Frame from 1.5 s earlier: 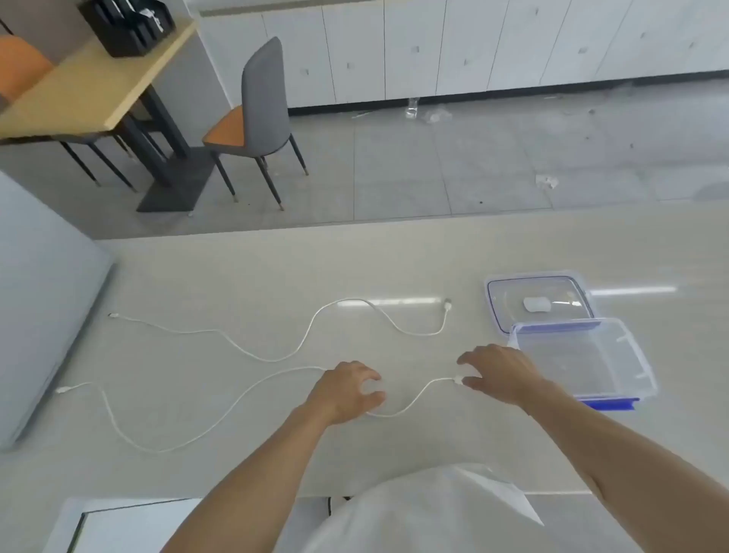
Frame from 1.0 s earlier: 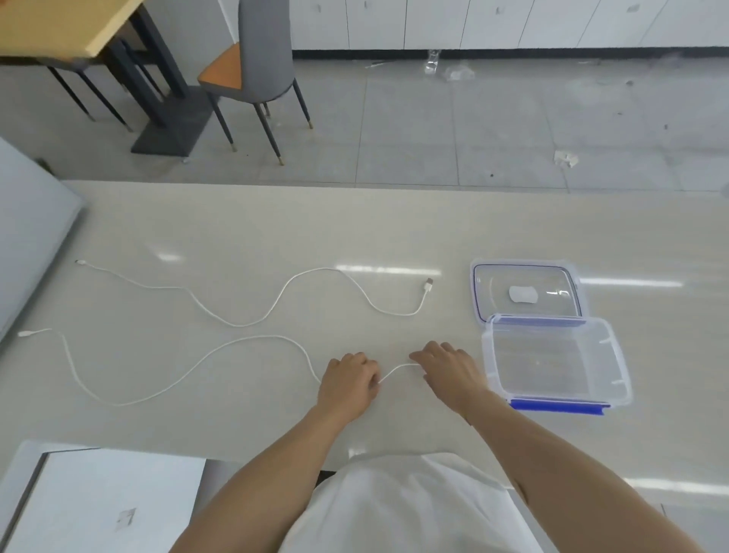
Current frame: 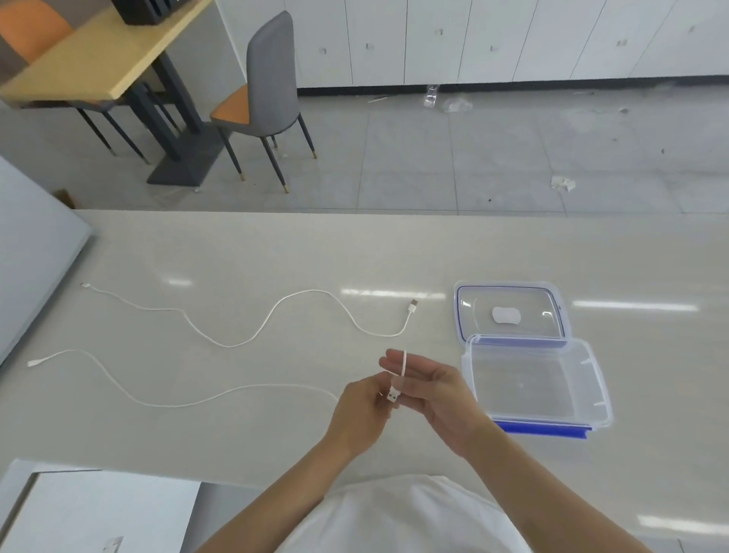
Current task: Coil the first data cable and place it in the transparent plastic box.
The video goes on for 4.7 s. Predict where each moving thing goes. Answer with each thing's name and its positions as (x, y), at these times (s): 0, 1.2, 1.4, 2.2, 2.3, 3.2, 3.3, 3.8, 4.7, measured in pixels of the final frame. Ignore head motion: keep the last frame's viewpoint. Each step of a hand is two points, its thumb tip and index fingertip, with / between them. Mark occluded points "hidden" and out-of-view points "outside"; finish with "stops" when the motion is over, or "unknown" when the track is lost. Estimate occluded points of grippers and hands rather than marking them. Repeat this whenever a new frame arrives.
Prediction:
white data cable: (239, 388) (287, 415) (306, 382) (383, 359) (389, 347) (368, 384) (374, 369) (388, 344) (372, 363)
left hand: (389, 395)/(404, 405) (385, 382)/(394, 394) (384, 390)/(387, 401) (359, 346)/(361, 362) (365, 363)/(369, 383) (347, 338)/(350, 341) (352, 339)/(355, 347) (379, 390)/(377, 402) (345, 342)/(349, 353)
right hand: (395, 384)/(389, 356) (396, 349)/(384, 339) (394, 346)/(385, 336) (374, 361)/(359, 355) (379, 350)/(367, 338) (357, 395)/(343, 389) (361, 381)/(347, 372) (377, 357)/(367, 336) (359, 373)/(348, 374)

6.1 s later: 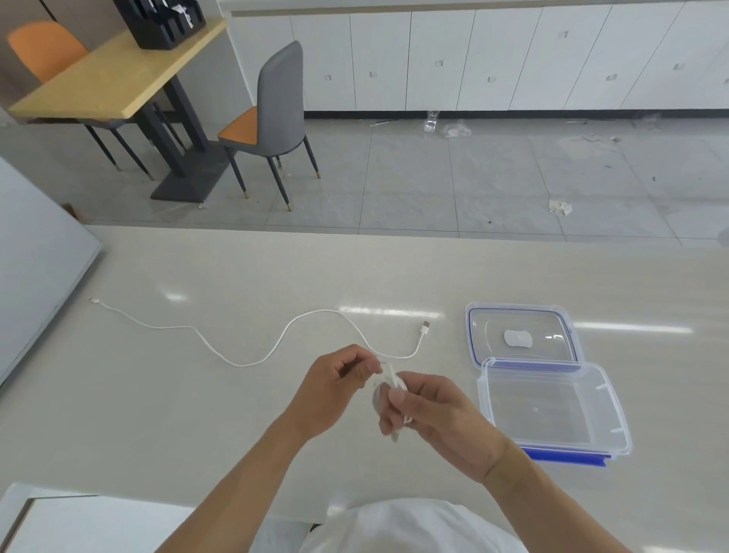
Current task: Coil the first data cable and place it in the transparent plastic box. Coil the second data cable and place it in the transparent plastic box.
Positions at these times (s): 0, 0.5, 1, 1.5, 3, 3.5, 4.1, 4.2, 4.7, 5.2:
white data cable: (391, 390) (408, 364) (390, 396) (399, 390) (395, 384) (396, 392) (406, 420) (413, 421) stops
left hand: (376, 361)/(375, 375) (394, 402)/(394, 413) (378, 390)/(379, 387) (390, 392)/(401, 374) (390, 382)/(397, 359) (390, 392)/(392, 374) (401, 419)/(401, 410) (406, 418)/(403, 410) (405, 413)/(397, 414) (389, 353)/(393, 341)
right hand: (387, 393)/(385, 412) (399, 382)/(386, 365) (382, 411)/(379, 412) (391, 401)/(391, 412) (395, 380)/(395, 381) (404, 413)/(399, 397) (415, 440)/(412, 421) (418, 437)/(415, 419) (430, 429)/(437, 411) (434, 360)/(415, 336)

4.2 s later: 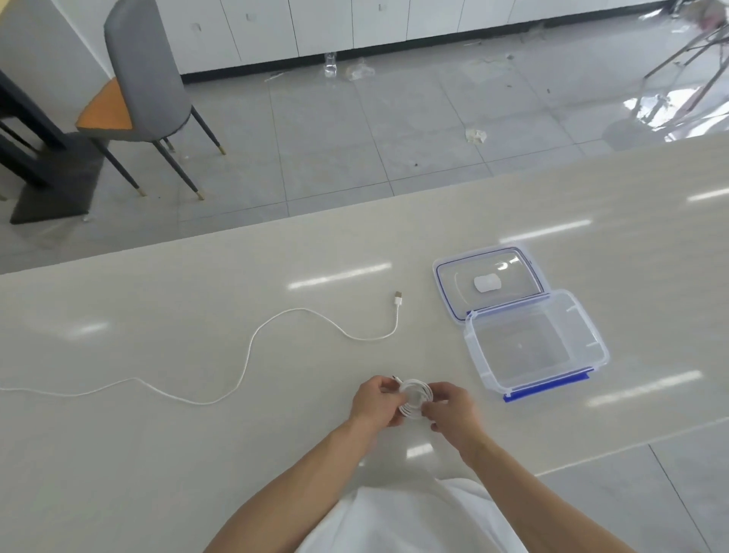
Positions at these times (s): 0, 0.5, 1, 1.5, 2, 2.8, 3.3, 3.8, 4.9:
white data cable: (240, 379) (240, 379) (240, 379) (243, 371) (246, 387) (300, 439) (368, 361) (433, 338) (432, 332)
left hand: (407, 397)/(401, 389) (405, 392)/(397, 396) (370, 338)/(371, 323) (365, 327)/(369, 325) (379, 328)/(378, 333) (414, 413)/(400, 426) (383, 371)/(381, 375) (415, 389)/(424, 402) (411, 379)/(423, 397)
right hand: (425, 412)/(417, 396) (432, 400)/(433, 379) (418, 331)/(392, 311) (416, 321)/(405, 317) (405, 378)/(386, 375) (421, 355)/(405, 332) (426, 431)/(401, 437) (423, 353)/(409, 323) (423, 360)/(403, 330)

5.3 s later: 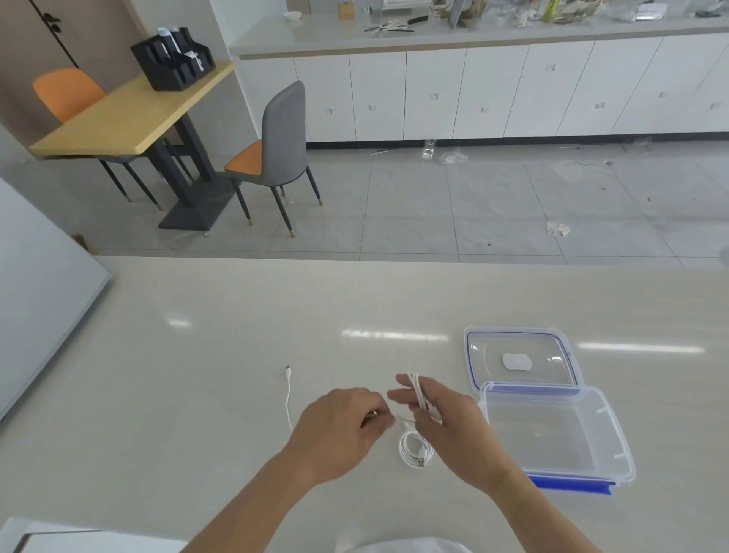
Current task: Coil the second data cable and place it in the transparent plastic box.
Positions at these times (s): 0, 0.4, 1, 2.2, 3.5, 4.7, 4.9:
white data cable: (421, 395) (400, 441) (427, 372) (416, 391) (398, 408) (415, 379) (415, 378)
left hand: (390, 406)/(386, 414) (385, 385)/(382, 388) (395, 413)/(409, 425) (381, 399)/(388, 412) (361, 364)/(363, 373) (399, 400)/(390, 383) (403, 398)/(394, 385)
right hand: (421, 414)/(395, 389) (398, 461)/(375, 449) (411, 393)/(403, 358) (405, 401)/(388, 390) (388, 417)/(373, 422) (404, 408)/(391, 369) (414, 414)/(388, 367)

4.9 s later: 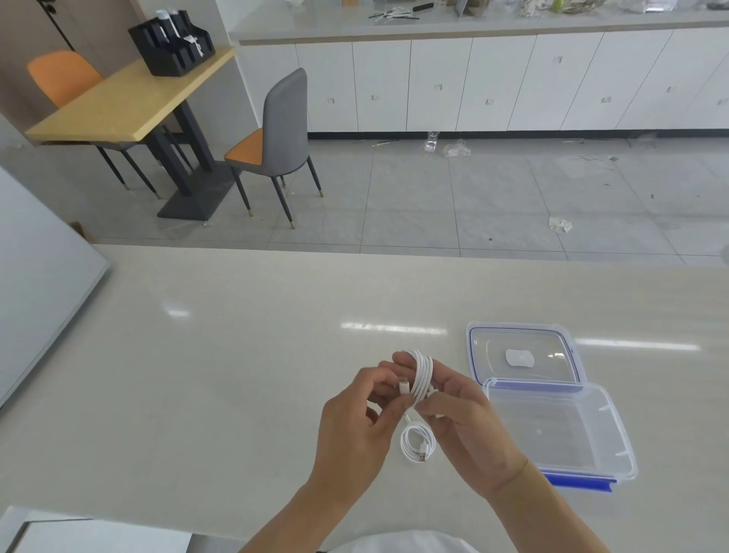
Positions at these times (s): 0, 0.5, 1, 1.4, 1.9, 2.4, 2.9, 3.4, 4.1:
white data cable: (420, 375) (420, 376) (423, 376) (420, 391) (429, 390) (420, 397) (433, 418) (491, 449) (524, 419)
left hand: (407, 394)/(399, 381) (401, 382)/(409, 376) (421, 395)/(415, 383) (427, 400)/(426, 394) (416, 416)/(409, 405) (397, 413)/(407, 402) (418, 421)/(421, 425) (470, 434)/(472, 440) (518, 399)/(516, 400)
right hand: (419, 411)/(393, 363) (436, 363)/(399, 357) (427, 378)/(400, 360) (419, 373)/(399, 373) (439, 378)/(428, 385) (429, 397)/(411, 407) (446, 415)/(440, 419) (508, 441)/(495, 455) (547, 437)/(552, 430)

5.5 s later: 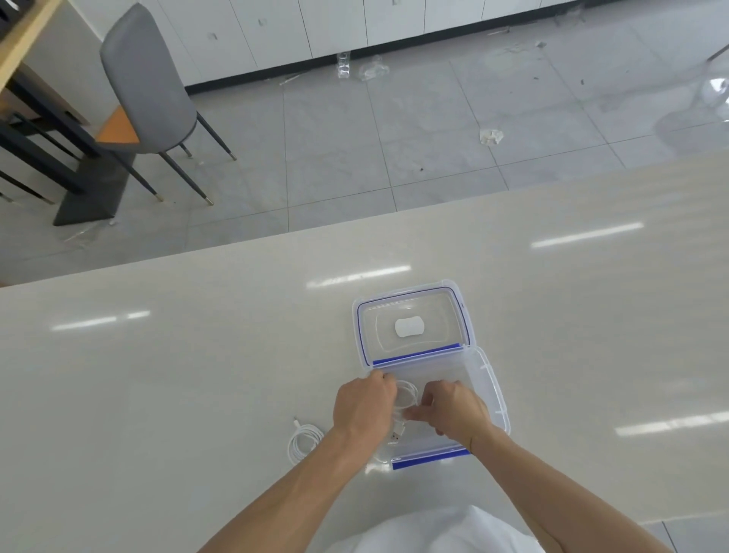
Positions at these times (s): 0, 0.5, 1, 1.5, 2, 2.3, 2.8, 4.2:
white data cable: (305, 445) (305, 445) (313, 444) (317, 444) (312, 448) (360, 440) (449, 394) (442, 391)
white data cable: (403, 399) (389, 394) (399, 402) (399, 402) (399, 402) (399, 402) (399, 402) hidden
left hand: (380, 392)/(387, 383) (281, 425)/(288, 419) (292, 440)/(292, 420) (302, 433)/(301, 422) (297, 443)/(295, 432) (343, 437)/(340, 422) (441, 386)/(437, 376) (440, 389)/(438, 372)
right hand: (398, 409)/(426, 410) (374, 409)/(381, 418) (311, 454)/(326, 426) (312, 446)/(325, 424) (313, 460)/(313, 445) (359, 455)/(361, 440) (459, 403)/(457, 396) (447, 394)/(449, 392)

